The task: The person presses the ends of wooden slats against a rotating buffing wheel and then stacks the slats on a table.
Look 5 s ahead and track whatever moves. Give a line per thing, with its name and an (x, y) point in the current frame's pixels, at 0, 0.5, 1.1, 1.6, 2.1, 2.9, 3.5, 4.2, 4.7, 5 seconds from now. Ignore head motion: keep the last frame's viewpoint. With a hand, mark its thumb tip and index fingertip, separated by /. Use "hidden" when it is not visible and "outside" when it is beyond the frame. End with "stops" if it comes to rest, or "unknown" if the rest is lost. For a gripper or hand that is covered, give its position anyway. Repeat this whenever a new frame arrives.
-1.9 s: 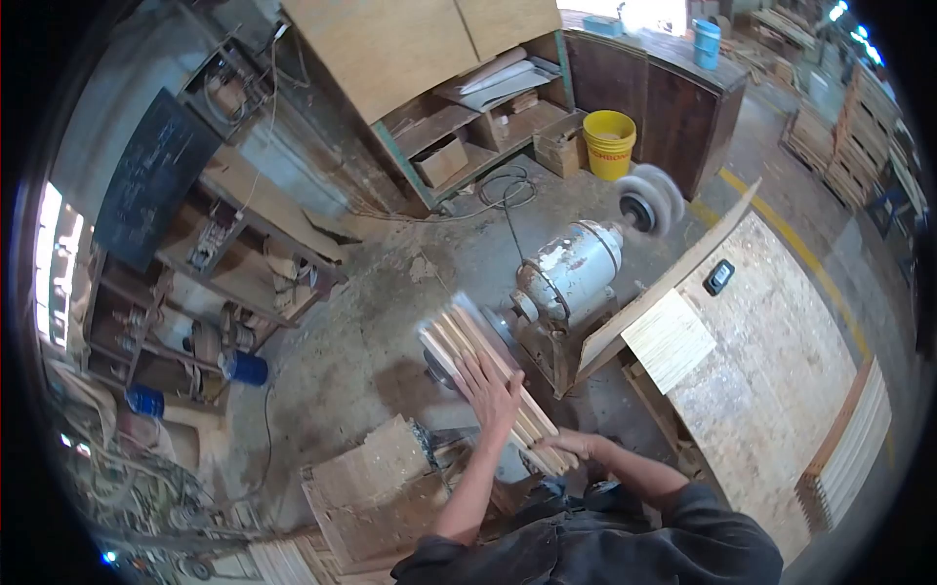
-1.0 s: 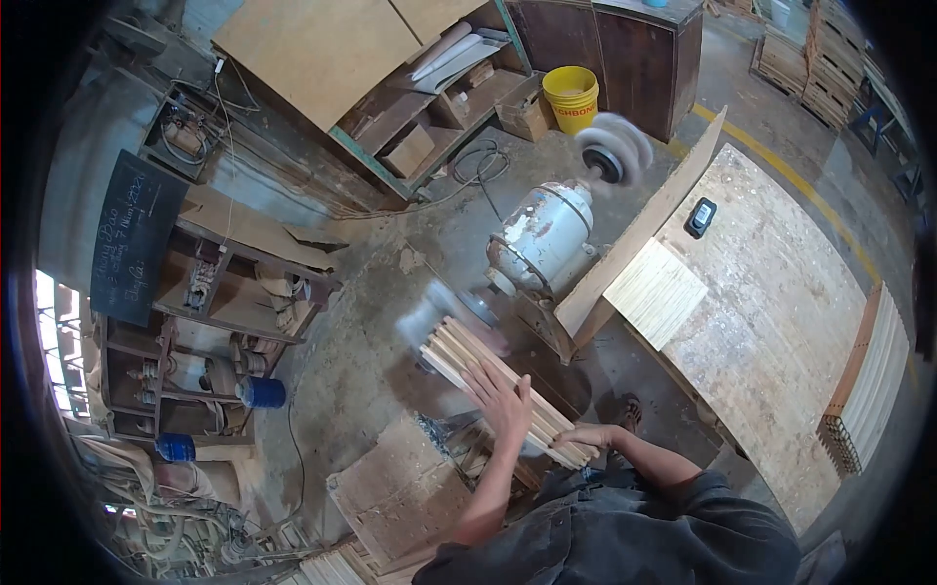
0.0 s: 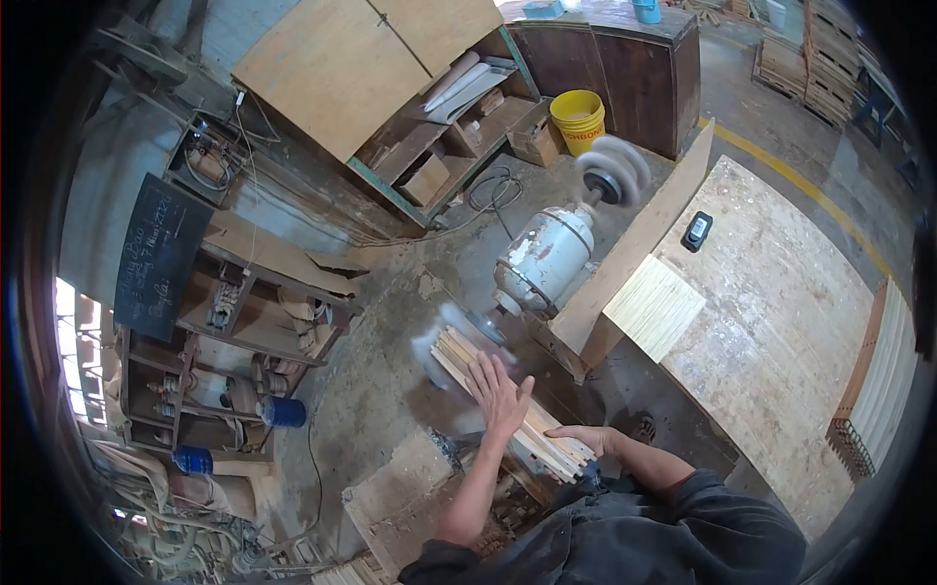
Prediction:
bundle of wooden slats: (512, 405) (535, 415) (490, 401) (452, 359) (490, 394) (460, 370) (467, 377) (506, 409) (452, 368) (449, 364)
left hand: (533, 383)/(493, 356) (534, 435)/(532, 386) (493, 390)/(458, 395) (459, 337)/(428, 326) (483, 350)/(445, 341) (474, 338)/(437, 328) (475, 342)/(437, 333) (503, 371)/(464, 361) (442, 319)/(410, 317) (432, 313)/(406, 315)
right hand: (549, 432)/(535, 458) (600, 382)/(568, 433) (528, 459)/(534, 446) (475, 399)/(489, 400) (523, 439)/(539, 444) (489, 386)/(484, 415) (502, 397)/(498, 424) (543, 444)/(559, 447) (474, 392)/(481, 412) (469, 381)/(472, 404)

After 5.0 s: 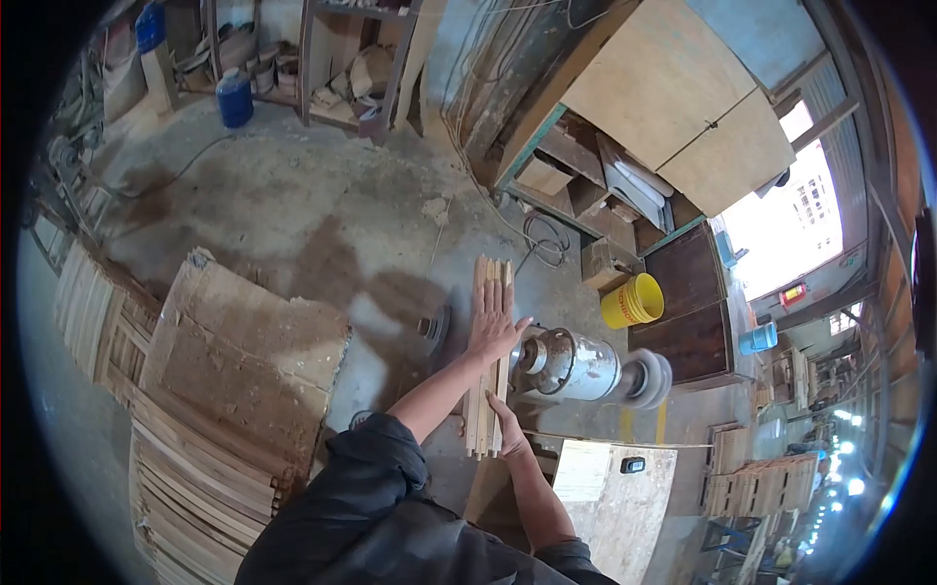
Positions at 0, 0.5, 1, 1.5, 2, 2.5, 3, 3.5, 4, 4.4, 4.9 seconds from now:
bundle of wooden slats: (489, 358) (487, 402) (485, 361) (478, 417) (564, 545) (575, 581) outside stops
left hand: (529, 316)/(508, 282) (531, 368)/(508, 329) (528, 345)/(510, 302) (515, 395)/(508, 356) (578, 515)/(567, 485) (621, 526)/(612, 525) (613, 528)/(606, 528) (615, 526)/(604, 522) (613, 510)/(603, 509) (617, 516)/(605, 516) (618, 519)/(606, 518)
right hand: (493, 393)/(462, 401) (501, 447)/(459, 453) (481, 411)/(456, 419) (476, 460)/(445, 462) outside/(539, 577) outside outside outside stops

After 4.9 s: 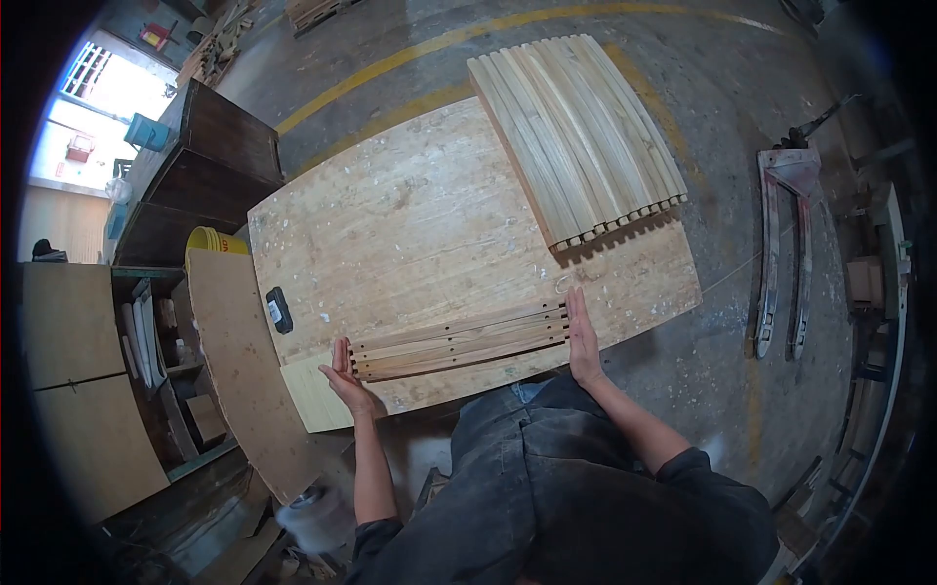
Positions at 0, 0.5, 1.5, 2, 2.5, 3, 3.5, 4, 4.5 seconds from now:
bundle of wooden slats: (457, 341) (466, 346) (443, 311) (484, 207) (503, 161) (504, 154) (506, 158) (513, 162) (505, 167)
left hand: (317, 367)/(338, 340) (445, 361)/(425, 326) (423, 307)/(429, 295) (465, 181)/(470, 187) (486, 134)/(490, 150) (491, 130)/(500, 143) (494, 130)/(497, 136) (518, 202)/(530, 197) (519, 229)/(522, 217)
right hand: (574, 320)/(581, 289) (508, 360)/(496, 319) (461, 337)/(454, 301) (599, 288)/(608, 280) (594, 281)/(608, 270) (598, 278)/(612, 269) (596, 277)/(610, 266) (569, 283)/(574, 275) (551, 268)/(554, 262)

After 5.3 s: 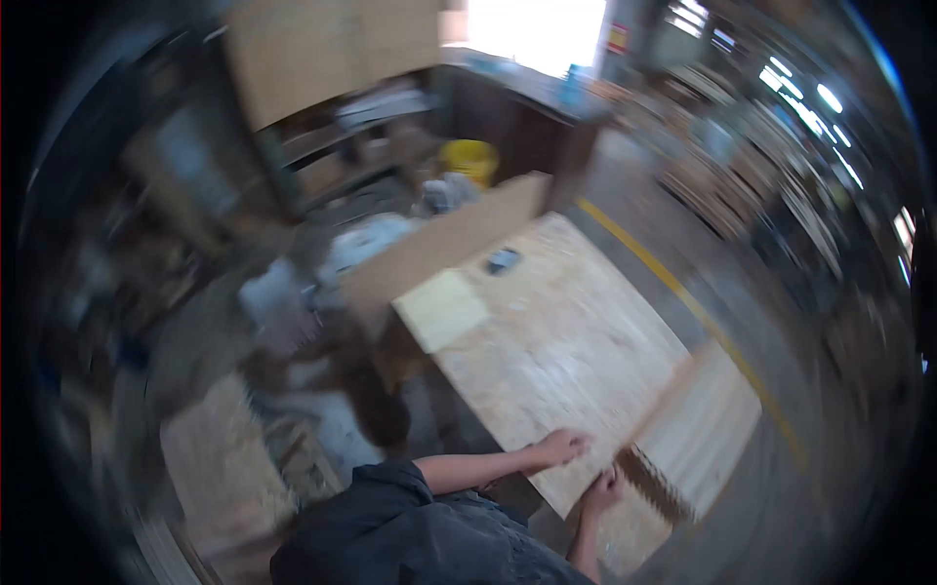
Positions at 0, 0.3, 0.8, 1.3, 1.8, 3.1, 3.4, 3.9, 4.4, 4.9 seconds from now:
bundle of wooden slats: hidden hidden (197, 524) (197, 513) (187, 507) (195, 483) (190, 482) (192, 464) (207, 461) (188, 465)
left hand: (582, 439)/(587, 433) (352, 428)/(358, 439) (243, 525)/(251, 519) (281, 552)/(286, 543) (267, 532)/(272, 527) (249, 476)/(248, 475) (285, 497)/(292, 498) (369, 536)/(378, 539) (330, 524)/(342, 527) (351, 537)/(361, 538)
right hand: (605, 468)/(608, 468) (458, 471)/(465, 476) (263, 474)/(267, 470) (252, 495)/(270, 490) (243, 487)/(260, 481) (254, 453)/(264, 448) (252, 460)/(247, 443) (266, 439)/(239, 417) (257, 416)/(255, 410) (250, 423)/(247, 417)

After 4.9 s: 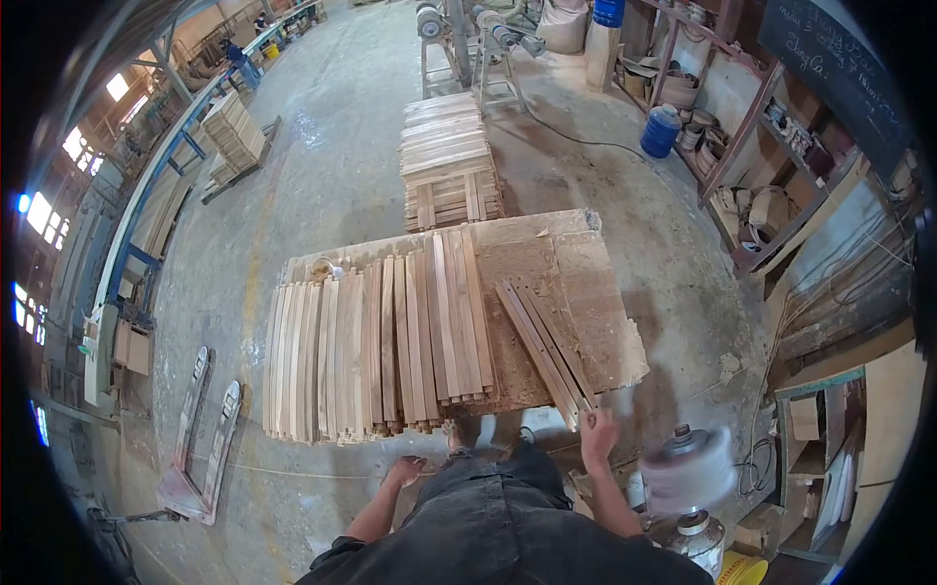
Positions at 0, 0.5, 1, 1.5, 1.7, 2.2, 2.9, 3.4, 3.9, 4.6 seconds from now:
bundle of wooden slats: (546, 351) (548, 352) (548, 351) (540, 339) (532, 339) (540, 355) (586, 320) (616, 344) (672, 492) (657, 505)
left hand: (426, 461)/(424, 461) (438, 451)/(433, 451) (432, 457)/(427, 455) (434, 466)/(431, 462) (430, 459)/(428, 457) (415, 470)/(415, 468) (379, 467)/(377, 466) (379, 471)/(382, 461) (403, 463)/(406, 461) (418, 461)/(420, 461)
right hand: (584, 416)/(592, 413) (571, 426)/(567, 434) (579, 427)/(568, 436) (555, 399)/(584, 374) (548, 393)/(575, 361) (534, 391)/(568, 367) (539, 350)/(575, 329) (569, 368)/(603, 361) (653, 485)/(664, 504) (644, 497)/(654, 519)

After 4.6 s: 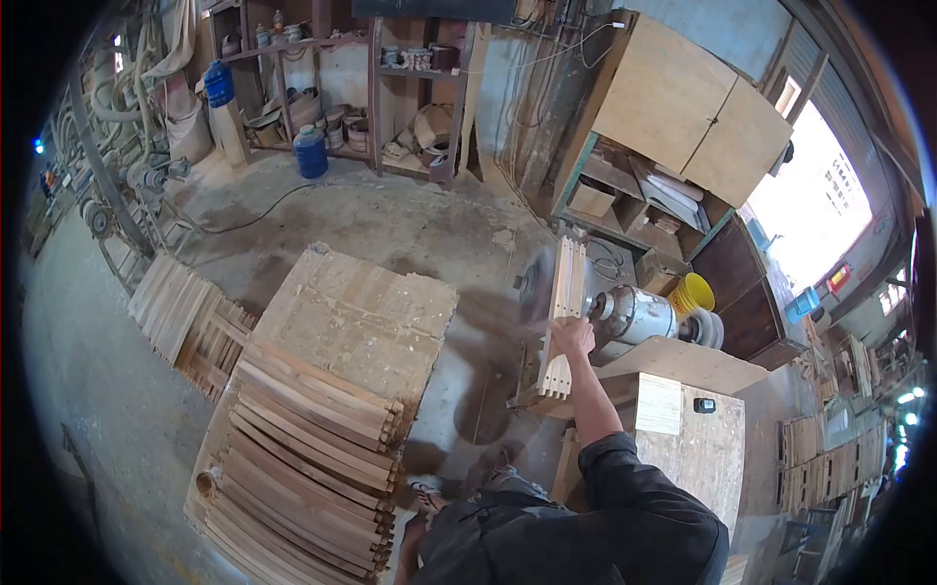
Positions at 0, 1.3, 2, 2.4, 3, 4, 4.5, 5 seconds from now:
bundle of wooden slats: (564, 317) (577, 287) (574, 302) (576, 322) (570, 308) (576, 306) (585, 313) (576, 299)
left hand: (431, 511)/(432, 511) (583, 332)/(569, 301) (600, 300)/(589, 267) (604, 322)/(596, 288) (594, 306)/(589, 275) (602, 302)/(594, 271) (608, 311)/(604, 279) (607, 292)/(593, 263)
right hand: (550, 324)/(576, 326) (571, 326)/(553, 330) (569, 344)/(549, 350) (568, 368)/(546, 378) (560, 353)/(545, 366) (571, 348)/(550, 358) (580, 355)/(556, 361) (575, 339)/(554, 346)

